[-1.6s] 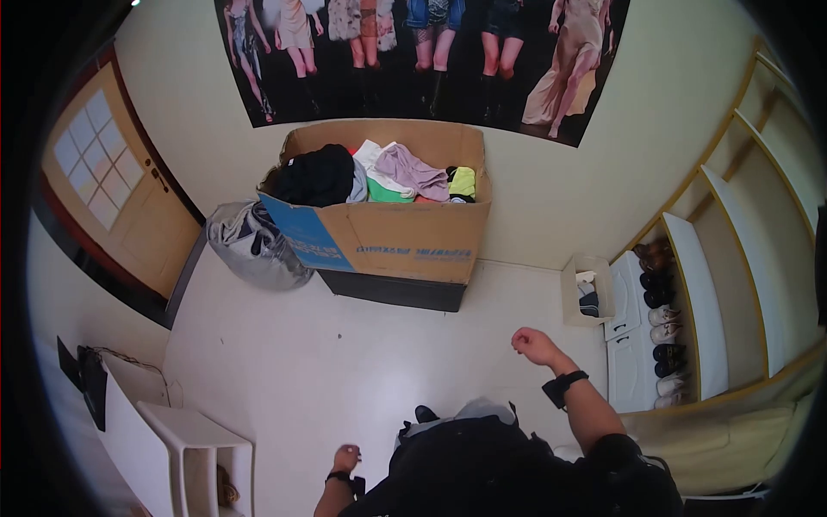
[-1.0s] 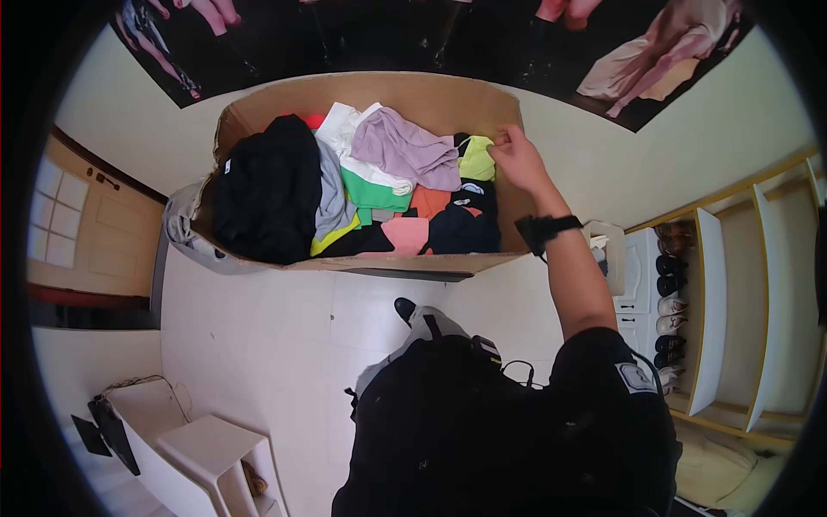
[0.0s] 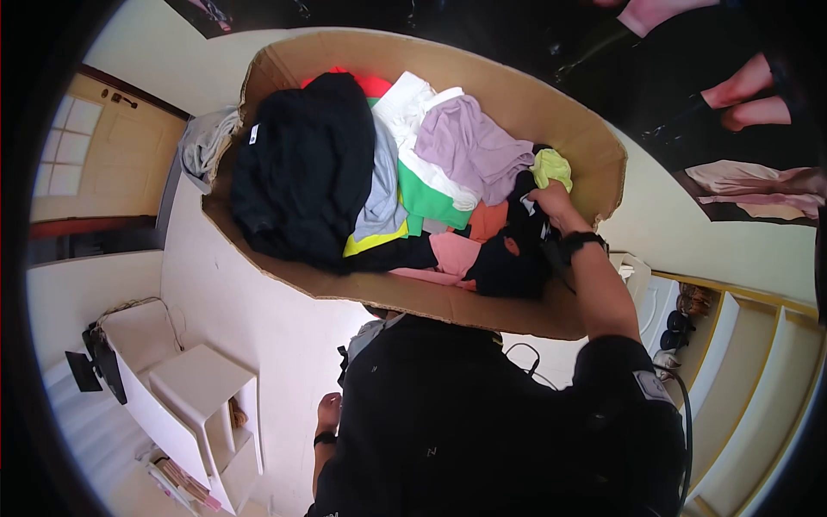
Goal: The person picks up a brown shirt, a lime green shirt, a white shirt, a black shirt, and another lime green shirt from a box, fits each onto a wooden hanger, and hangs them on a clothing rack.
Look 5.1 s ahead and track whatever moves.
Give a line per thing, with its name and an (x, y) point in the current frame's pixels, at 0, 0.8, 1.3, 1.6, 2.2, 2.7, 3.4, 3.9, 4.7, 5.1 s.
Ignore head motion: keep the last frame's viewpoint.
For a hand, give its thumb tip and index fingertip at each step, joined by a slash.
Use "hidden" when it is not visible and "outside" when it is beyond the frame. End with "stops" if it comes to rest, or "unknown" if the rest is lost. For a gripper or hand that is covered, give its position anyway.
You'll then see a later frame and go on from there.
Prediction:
lime green printed T-shirt: (552, 169) (484, 162) (359, 231) (363, 215) (317, 261) (266, 337) (203, 470) hidden hidden hidden
black HELLO T-shirt: (521, 226) (521, 226) (521, 226) (521, 226) (477, 147) (512, 195) (184, 416) (219, 471) (203, 478) (221, 501)
left hand: (336, 396)/(337, 393) (330, 372)/(330, 369) (289, 338)/(295, 313) (302, 306)/(309, 296) (197, 347)/(206, 326) (373, 409)/(299, 193) (186, 466)/(177, 445) (221, 483)/(217, 485) (213, 489)/(212, 488) outside
right hand: (530, 198)/(532, 187) (555, 153)/(550, 148) (339, 409)/(320, 410) (381, 316)/(358, 291) (502, 163)/(512, 150) (535, 188)/(519, 91) (163, 431)/(148, 425) (189, 487)/(186, 486) (185, 509)/(182, 509) (187, 515)/(187, 515)

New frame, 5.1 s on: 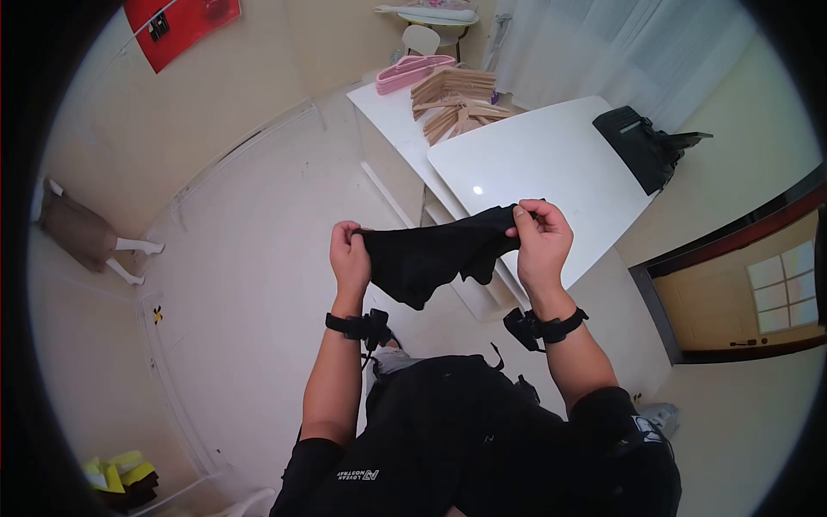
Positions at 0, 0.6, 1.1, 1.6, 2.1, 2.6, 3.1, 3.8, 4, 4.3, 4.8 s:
black HELLO T-shirt: (433, 255) (301, 115) (330, 100) (348, 96) (338, 99) (330, 106) (308, 72) (199, 159) (176, 206) (143, 252) (147, 269)
wooden hanger: hidden hidden (468, 121) (466, 131) (457, 130) (453, 111) (402, 29) (242, 140) (220, 170) (192, 222) (170, 236)
left hand: (357, 234)/(362, 228) (289, 139)/(291, 133) (283, 118)/(287, 112) (296, 107)/(299, 104) (294, 114)/(296, 112) (286, 120)/(290, 116) (275, 99)/(276, 96) (158, 186)/(159, 188) (140, 235)/(142, 236) (159, 254)/(155, 249) (188, 296)/(182, 301)
right hand: (517, 210)/(518, 206) (379, 179)/(405, 185) (455, 122)/(468, 122) (462, 124)/(474, 132) (460, 117)/(473, 125) (452, 98)/(471, 106) (408, 16)/(402, 24) (247, 142)/(239, 145) (223, 173)/(218, 177) (195, 225)/(194, 226) (167, 239)/(171, 245)

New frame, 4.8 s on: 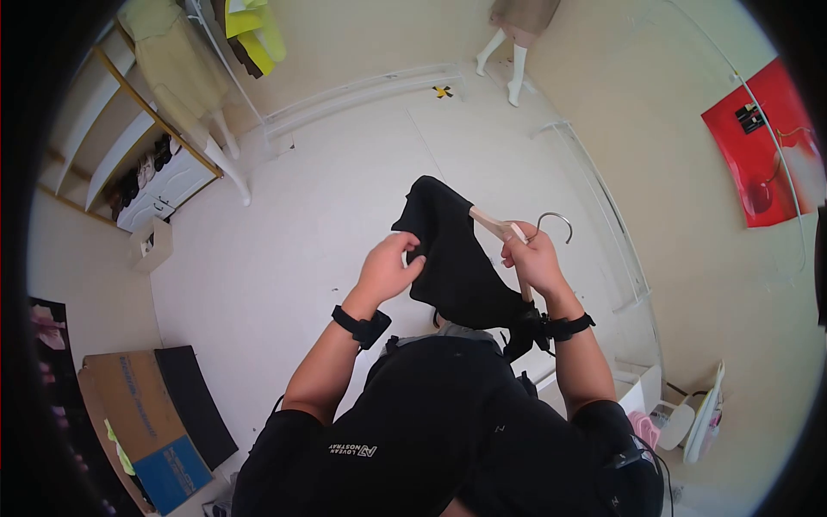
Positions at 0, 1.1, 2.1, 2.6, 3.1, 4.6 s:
black HELLO T-shirt: (455, 262) (405, 104) (321, 46) (326, 22) (327, 9) outside
wooden hanger: (510, 235) (419, 64) (327, 31) (342, 13) outside outside
left hand: (424, 261)/(418, 245) (364, 78)/(361, 84) (310, 54)/(300, 59) (314, 35)/(303, 39) (300, 14)/(291, 19) (267, 3)/(253, 2)
right hand: (506, 234)/(498, 232) (430, 55)/(434, 53) (331, 2)/outside outside outside (364, 33)/(361, 35)

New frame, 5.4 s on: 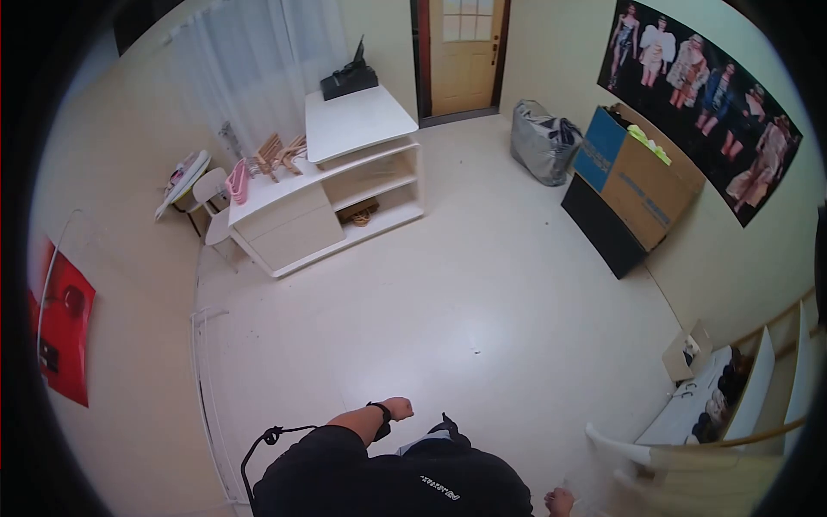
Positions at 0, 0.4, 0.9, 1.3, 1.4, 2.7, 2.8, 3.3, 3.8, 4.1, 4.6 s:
lime green printed T-shirt: (649, 143) (649, 143) (649, 143) (649, 143) (649, 143) (650, 139) (653, 128) (648, 128) (658, 76) (629, 64) (556, 132)
left hand: (411, 414)/(406, 416) (426, 400)/(421, 405) (528, 305)/(523, 308) (526, 292)/(525, 292) (548, 250)/(543, 253) (595, 166)/(592, 167) (612, 147)/(606, 143) (641, 127)/(641, 125) (628, 59)/(630, 54) (595, 66)/(594, 59) (554, 159)/(550, 159)
right hand: (552, 491)/(551, 495) (584, 452)/(581, 455) (643, 337)/(639, 338) (644, 342)/(642, 344) (658, 319)/(655, 320) (638, 139)/(637, 138) (642, 132)/(640, 130) (650, 140)/(649, 140) (652, 79)/(652, 72) (628, 72)/(628, 66) (570, 119)/(572, 118)

